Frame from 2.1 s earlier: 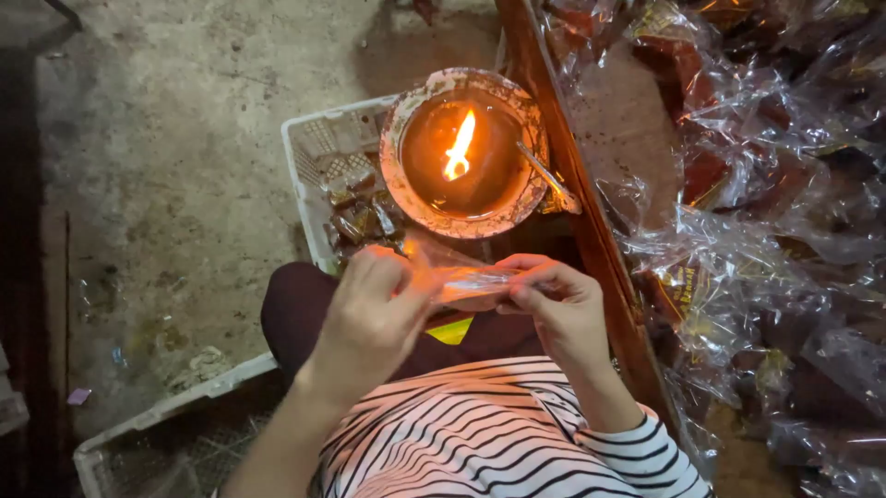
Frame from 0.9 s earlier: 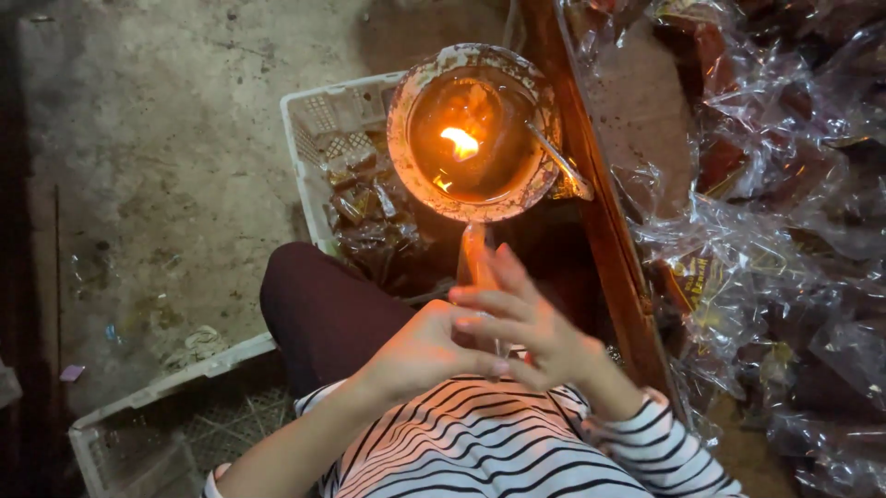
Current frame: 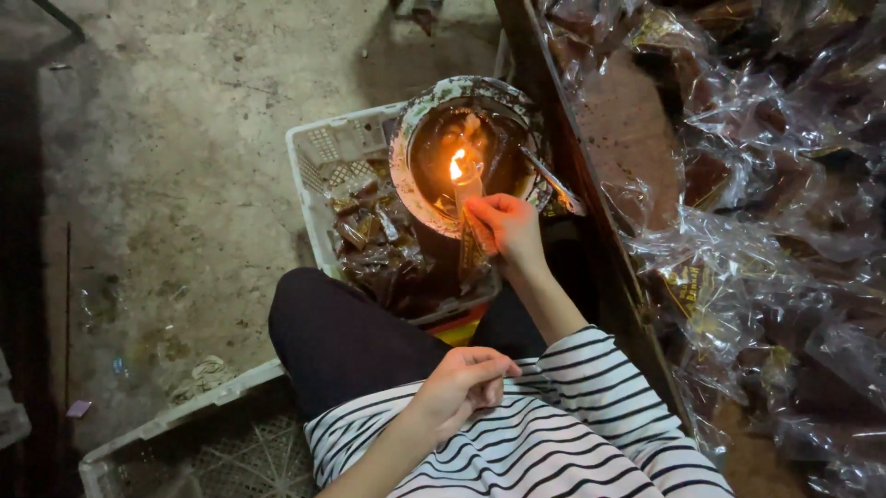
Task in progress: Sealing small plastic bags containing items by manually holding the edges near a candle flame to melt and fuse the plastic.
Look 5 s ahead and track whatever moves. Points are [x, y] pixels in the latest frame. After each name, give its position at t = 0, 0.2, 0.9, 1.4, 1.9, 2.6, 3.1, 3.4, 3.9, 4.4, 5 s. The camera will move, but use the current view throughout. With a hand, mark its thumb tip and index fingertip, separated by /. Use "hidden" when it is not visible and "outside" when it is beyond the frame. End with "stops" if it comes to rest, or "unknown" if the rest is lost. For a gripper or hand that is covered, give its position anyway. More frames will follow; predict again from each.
clear plastic bag with brown wedge: [471, 228] [479, 247] [475, 282] [397, 261] hidden hidden hidden hidden hidden hidden hidden
clear plastic bag with brown wedge: [710, 176] [710, 176] [710, 176] [715, 184] [740, 158] [482, 316] [463, 289] [459, 309] [481, 327] [487, 352] [492, 330]
left hand: [510, 361]/[518, 372] [477, 298]/[502, 309] [474, 295]/[469, 266] [388, 298]/[391, 287] [385, 302]/[391, 289] [474, 263]/[468, 254] [461, 262]/[446, 257] [467, 253]/[462, 250] [471, 241]/[432, 274] [463, 255]/[422, 286] [459, 276]/[454, 288]
right hand: [469, 202]/[471, 212] [469, 208]/[474, 223] [478, 258]/[503, 276] [697, 158]/[725, 147] [731, 172]/[793, 126] [540, 366]/[487, 261] [495, 320]/[492, 249] [475, 323]/[467, 269] [492, 316]/[449, 305] [515, 355]/[442, 337] [522, 338]/[477, 311]

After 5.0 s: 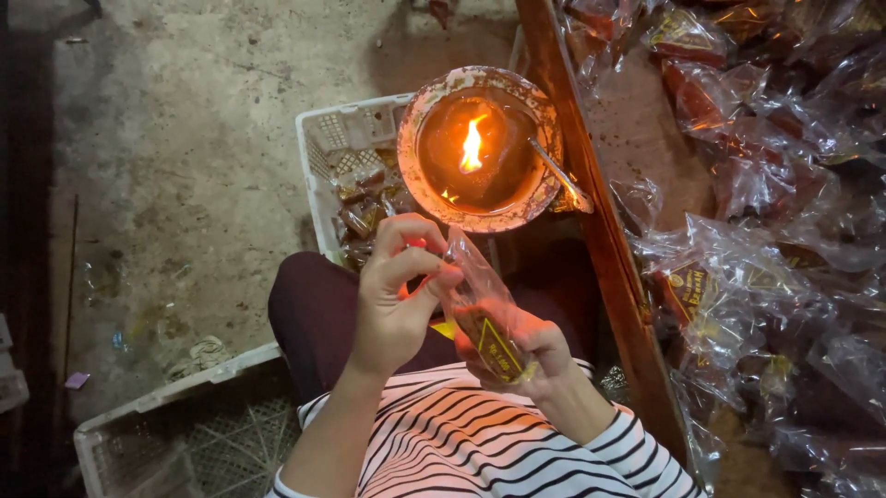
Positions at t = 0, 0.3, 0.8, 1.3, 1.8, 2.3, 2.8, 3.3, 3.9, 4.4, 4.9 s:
clear plastic bag with brown wedge: [487, 325] [487, 327] [489, 349] [478, 280] [492, 265] [487, 259] [490, 292] [488, 263] [508, 257] [518, 270] [539, 303]
left hand: [457, 268]/[452, 281] [454, 256]/[452, 267] [459, 263]/[455, 278] [478, 309]/[445, 227] [468, 303]/[454, 259] [435, 247]/[432, 255] [491, 274]/[502, 277] [505, 274]/[442, 248] [511, 297]/[486, 250] [490, 290]/[475, 286] [499, 367]/[508, 346]
right hand: [518, 335]/[474, 306] [531, 340]/[473, 319] [528, 389]/[478, 374] [493, 310]/[518, 241] [513, 286]/[543, 224] [518, 281]/[527, 221] [485, 321]/[498, 308] [537, 274]/[549, 264] [566, 257]/[571, 281] [545, 293]/[562, 281] [564, 273]/[589, 283]

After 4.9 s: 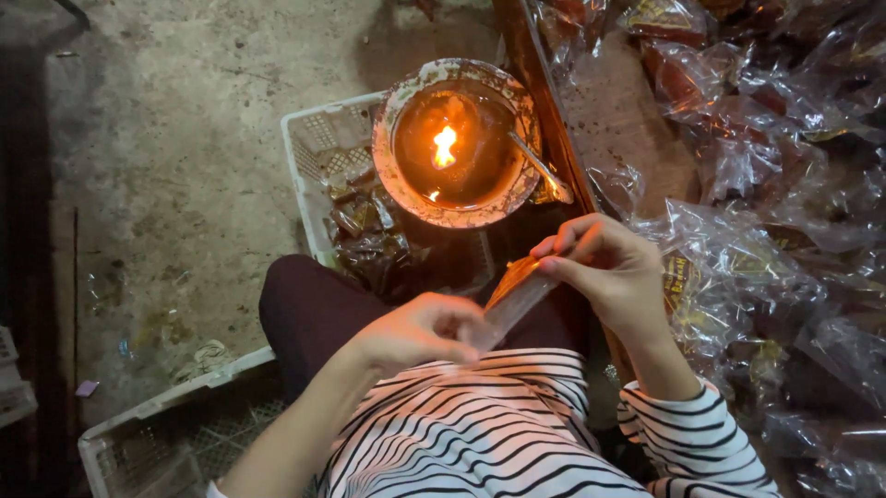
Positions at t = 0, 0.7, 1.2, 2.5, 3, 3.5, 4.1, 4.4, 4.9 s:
clear plastic bag with brown wedge: [515, 295] [463, 285] [461, 204] [403, 282] hidden hidden hidden hidden hidden
clear plastic bag with brown wedge: [680, 76] [680, 76] [680, 76] [711, 68] [589, 144] [495, 226] [492, 265] [500, 290] [479, 292]
left hand: [478, 361]/[487, 340] [489, 323]/[480, 324] [475, 333]/[447, 366] [384, 300]/[406, 283] [446, 285]/[437, 244] [500, 237]/[483, 246] [448, 232]/[407, 219] [492, 317]/[476, 262] [501, 311]/[461, 325]
right hand: [538, 263]/[564, 273] [443, 300]/[458, 260] [456, 185]/[460, 207] [683, 92]/[698, 47] [638, 153]/[602, 165] [482, 339]/[507, 212] [518, 242]/[475, 241] [492, 260]/[453, 263] [463, 334]/[465, 264]

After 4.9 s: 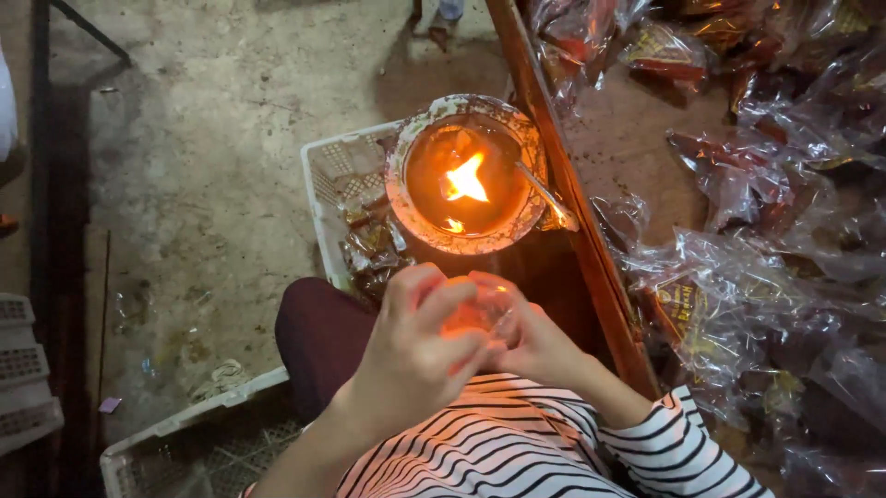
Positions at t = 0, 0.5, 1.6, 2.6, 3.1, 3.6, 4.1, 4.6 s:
clear plastic bag with brown wedge: [482, 315] [463, 317] [490, 282] [528, 249] [497, 284] [484, 289] [523, 279] [522, 285]
left hand: [501, 335]/[463, 349] [397, 300]/[423, 275] [477, 297]/[451, 297] [414, 282]/[400, 288] [444, 307]/[428, 297] [444, 276]/[423, 290] [499, 278]/[493, 287] [467, 305]/[437, 322]
right hand: [469, 356]/[470, 287] [499, 338]/[497, 317] [528, 290]/[533, 291] [558, 289]/[562, 280] [526, 316]/[533, 299] [559, 282]/[543, 300] [529, 320]/[575, 239] [552, 295]/[576, 298]

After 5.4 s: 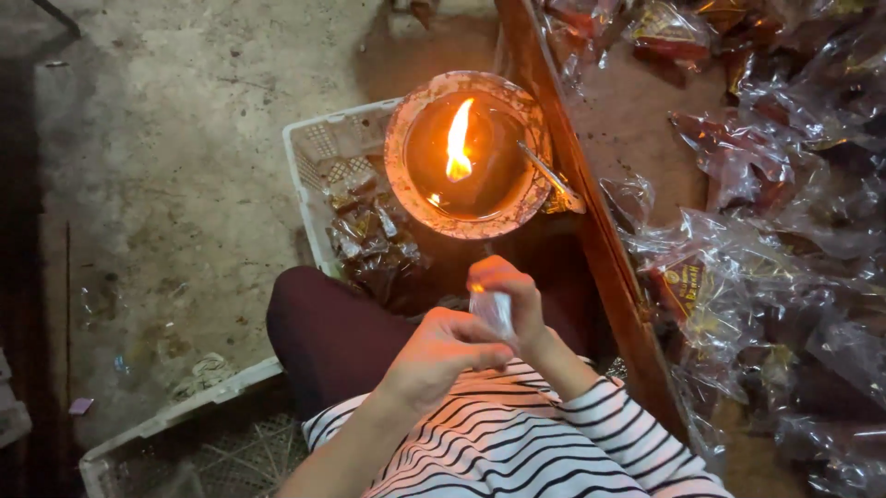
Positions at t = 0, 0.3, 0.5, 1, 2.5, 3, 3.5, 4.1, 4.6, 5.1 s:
clear plastic bag with brown wedge: [491, 310] [473, 225] [470, 222] [450, 257] hidden hidden hidden hidden hidden hidden
clear plastic bag with brown wedge: [731, 155] [731, 155] [731, 155] [731, 155] [733, 117] [542, 289] [487, 257] [498, 260] [510, 281] [524, 279]
left hand: [509, 355]/[512, 352] [512, 386]/[515, 380] [512, 378]/[514, 378] [438, 261]/[440, 234] [359, 311]/[362, 292] [539, 287]/[553, 284] [456, 251]/[450, 261] [442, 269]/[479, 263] [478, 305]/[456, 322] [483, 294]/[478, 274]
right hand: [491, 343]/[486, 287] [471, 203]/[464, 207] [462, 198]/[464, 208] [475, 248]/[491, 272] [726, 109]/[730, 102] [574, 232]/[559, 196] [514, 285]/[521, 258] [549, 255]/[559, 277] [547, 292]/[565, 285] [557, 288]/[563, 272]

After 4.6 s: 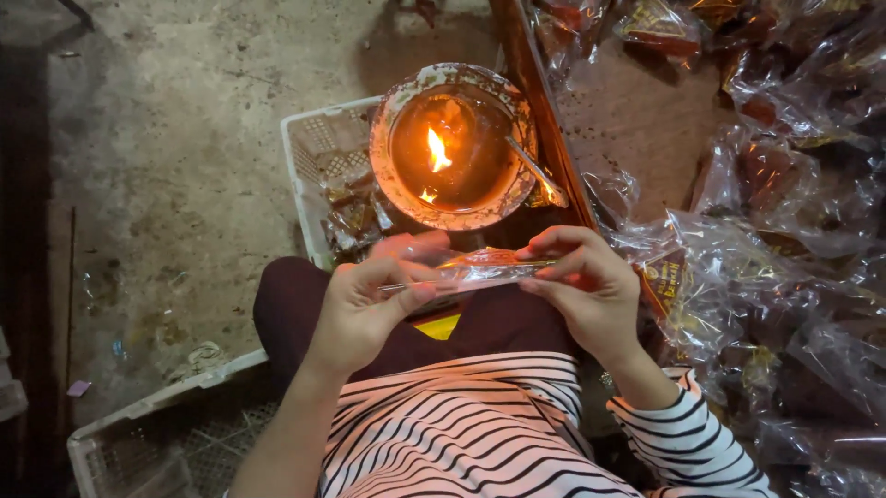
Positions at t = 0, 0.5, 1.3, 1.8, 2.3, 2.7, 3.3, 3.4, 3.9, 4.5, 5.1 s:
clear plastic bag with brown wedge: [480, 270] [494, 267] [516, 269] [514, 298] [468, 302] [430, 302] [447, 215] [447, 224] [397, 243] [397, 274] hidden
clear plastic bag with brown wedge: [714, 177] [714, 177] [714, 177] [714, 177] [714, 177] [714, 177] [714, 177] [714, 177] [714, 177] [714, 177] [638, 182]
left hand: [444, 292]/[423, 308] [450, 281]/[445, 260] [456, 288]/[467, 282] [484, 376]/[472, 354] [503, 392]/[485, 387] [452, 340]/[451, 339] [461, 343]/[473, 371] [459, 301]/[492, 313] [414, 260]/[408, 228] [389, 298]/[393, 289] [453, 306]/[443, 273]
right hand: [520, 284]/[539, 277] [528, 279]/[534, 263] [549, 267]/[562, 231] [548, 292]/[572, 286] [475, 362]/[444, 318] [434, 293]/[429, 280] [447, 190]/[455, 203] [429, 190]/[440, 202] [441, 246]/[458, 265] [654, 137]/[656, 149] [677, 199]/[695, 151]

